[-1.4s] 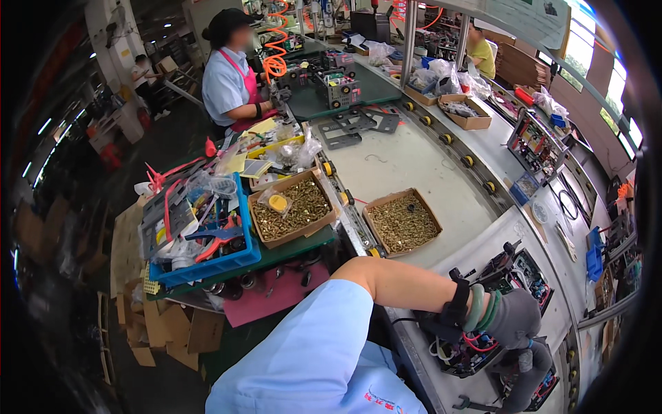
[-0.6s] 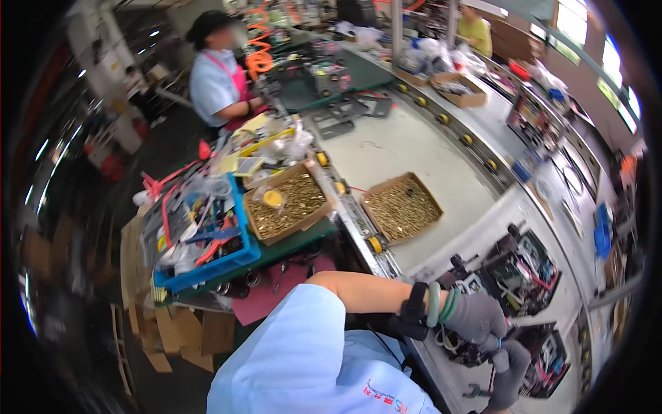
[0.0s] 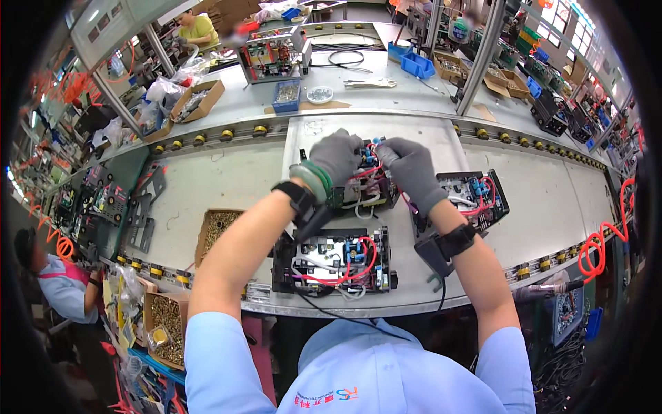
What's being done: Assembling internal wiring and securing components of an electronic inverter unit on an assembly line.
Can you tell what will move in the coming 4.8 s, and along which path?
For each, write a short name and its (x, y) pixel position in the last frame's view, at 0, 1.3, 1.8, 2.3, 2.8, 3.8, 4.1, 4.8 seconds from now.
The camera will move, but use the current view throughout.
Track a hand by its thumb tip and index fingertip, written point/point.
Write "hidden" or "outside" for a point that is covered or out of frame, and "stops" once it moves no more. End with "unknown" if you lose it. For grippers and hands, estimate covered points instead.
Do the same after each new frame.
open black inverter unit with red wires: (360, 178) (343, 179) (338, 176) (341, 181) (349, 173) (357, 186) (354, 186) (337, 208)
left hand: (358, 158)/(358, 147) (365, 152)/(353, 146) (370, 148)/(355, 150) (366, 151)/(356, 149) (367, 156)/(349, 150) (372, 157)/(364, 144) (362, 143)/(354, 133) (355, 191)/(342, 184)
right hand: (381, 147)/(381, 149) (368, 159)/(375, 165) (370, 158)/(378, 166) (370, 167)/(377, 168) (379, 189)/(367, 179) (380, 186)/(371, 179) (381, 184)/(369, 175) (358, 175)/(356, 170)

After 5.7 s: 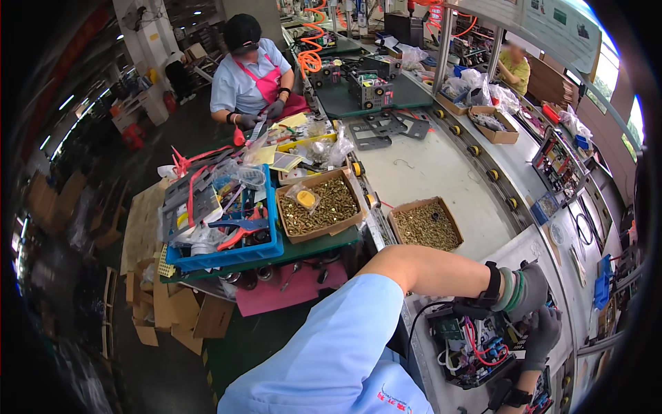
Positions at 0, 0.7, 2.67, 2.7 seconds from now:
open black inverter unit with red wires: (522, 321) (528, 308) stops
left hand: (518, 312)/(520, 302) (532, 266)/(522, 256) (530, 314)/(537, 307) (529, 314)/(537, 306)
right hand: (538, 313)/(541, 306) (527, 298)/(530, 294) (540, 347)/(542, 342) (540, 347)/(541, 341)

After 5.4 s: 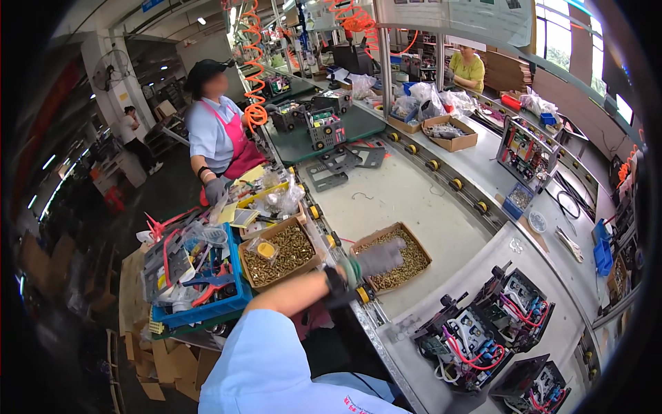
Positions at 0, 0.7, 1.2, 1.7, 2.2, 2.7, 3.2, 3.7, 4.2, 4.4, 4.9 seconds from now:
open black inverter unit with red wires: (463, 347) (462, 349) (465, 346) (464, 346) (461, 340) (454, 335) (469, 351) stops
left hand: (395, 260)/(400, 248) (418, 325)/(431, 313) (420, 322)/(432, 312) (417, 321)/(421, 319) (409, 321)/(413, 321) (396, 325)/(398, 319) (443, 323)/(448, 310) (481, 334)/(487, 322) (496, 340)/(504, 328) (517, 367)/(529, 357) unknown
right hand: (468, 383)/(483, 373) (488, 378)/(488, 364) (483, 375)/(488, 364) (472, 380)/(482, 368) (456, 390)/(467, 381) (451, 390)/(466, 376) outside unknown

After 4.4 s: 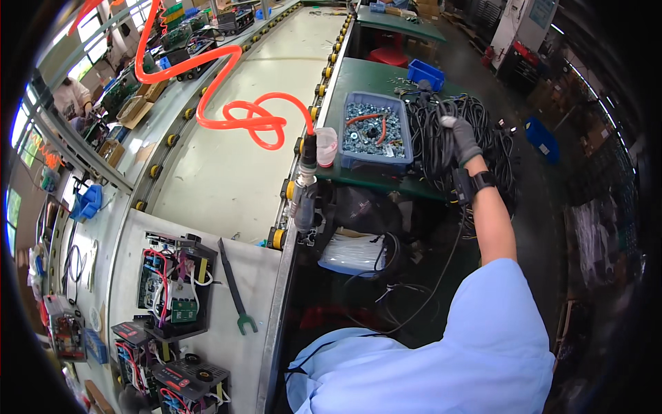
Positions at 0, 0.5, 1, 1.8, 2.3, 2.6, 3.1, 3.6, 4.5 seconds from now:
bundled black power cord with plug: (447, 140) (350, 278) (336, 307) (286, 336) (310, 332) (264, 398) hidden outside outside
bundled black power cord with plug: hidden hidden hidden (448, 119) (441, 111) (204, 381) hidden outside outside
bundled black power cord with plug: hidden hidden hidden (451, 122) (451, 119) (211, 383) hidden outside outside
left hand: (157, 373)/(146, 358) (378, 279)/(362, 236) (327, 289)/(334, 263) (255, 308)/(263, 280) (299, 336)/(297, 247) (250, 382)/(219, 329) unknown
right hand: (445, 117)/(443, 116) (363, 299)/(354, 264) (416, 129)/(432, 121) (441, 110)/(456, 106) (446, 169)/(447, 94) (226, 365)/(174, 342) unknown

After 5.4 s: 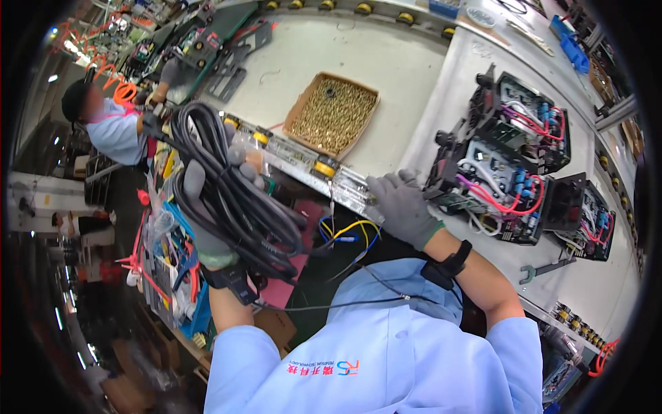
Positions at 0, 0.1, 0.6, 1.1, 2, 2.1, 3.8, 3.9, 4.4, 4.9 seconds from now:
bundled black power cord with plug: (230, 207) (241, 194) (293, 141) (222, 136) (247, 189) (246, 188) (325, 116) stops
bundled black power cord with plug: (236, 191) (245, 185) (304, 138) (242, 117) (327, 121) stops
bundled black power cord with plug: (240, 188) (252, 179) (369, 81) (357, 27) (453, 46) (456, 40) hidden hidden (563, 191) (543, 184)
left hand: (194, 164)/(229, 129) (206, 148)/(246, 120) (284, 78)/(320, 86) (210, 91)/(258, 71) (243, 123)/(289, 120) (241, 119)/(285, 116) (289, 20)/(306, 16) outside (535, 253)/(564, 234) (534, 253)/(539, 245)
right hand: (371, 208)/(373, 181) (374, 212)/(379, 185) (412, 146)/(387, 129) (325, 76)/(326, 48) (536, 85)/(500, 66) (546, 86)/(501, 62) unknown

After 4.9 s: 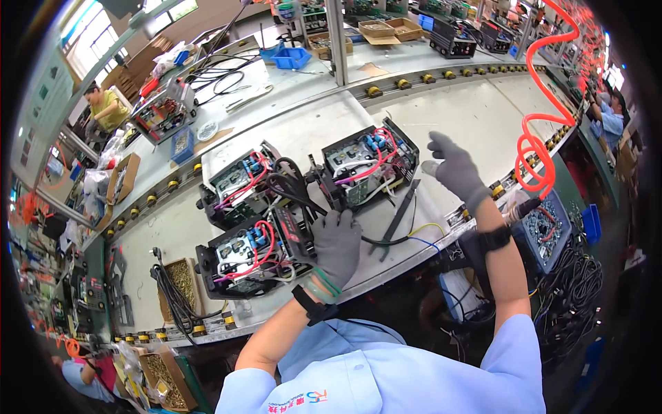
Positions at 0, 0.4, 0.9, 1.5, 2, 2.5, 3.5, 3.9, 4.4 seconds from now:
open black inverter unit with red wires: (367, 164) (369, 168) (400, 165) stops
bundled black power cord with plug: (300, 199) (300, 202) (342, 202) (323, 215) (326, 215) (310, 216) (315, 215) (319, 214) (311, 221)
left hand: (354, 238)/(353, 228) (353, 248)/(352, 241) (389, 251)/(382, 243) (387, 254)/(383, 239) (379, 257)/(374, 252) (337, 244)/(349, 262) (326, 255)/(340, 271) (338, 271)/(341, 284) (356, 251)/(363, 261)
right hand: (421, 165)/(426, 137) (414, 174)/(412, 161) (444, 194)/(447, 171) (391, 249)/(388, 227) (437, 179)/(424, 195) (383, 181)/(349, 186) (362, 220)/(355, 227) (372, 215)/(364, 227) (358, 243)/(352, 241)

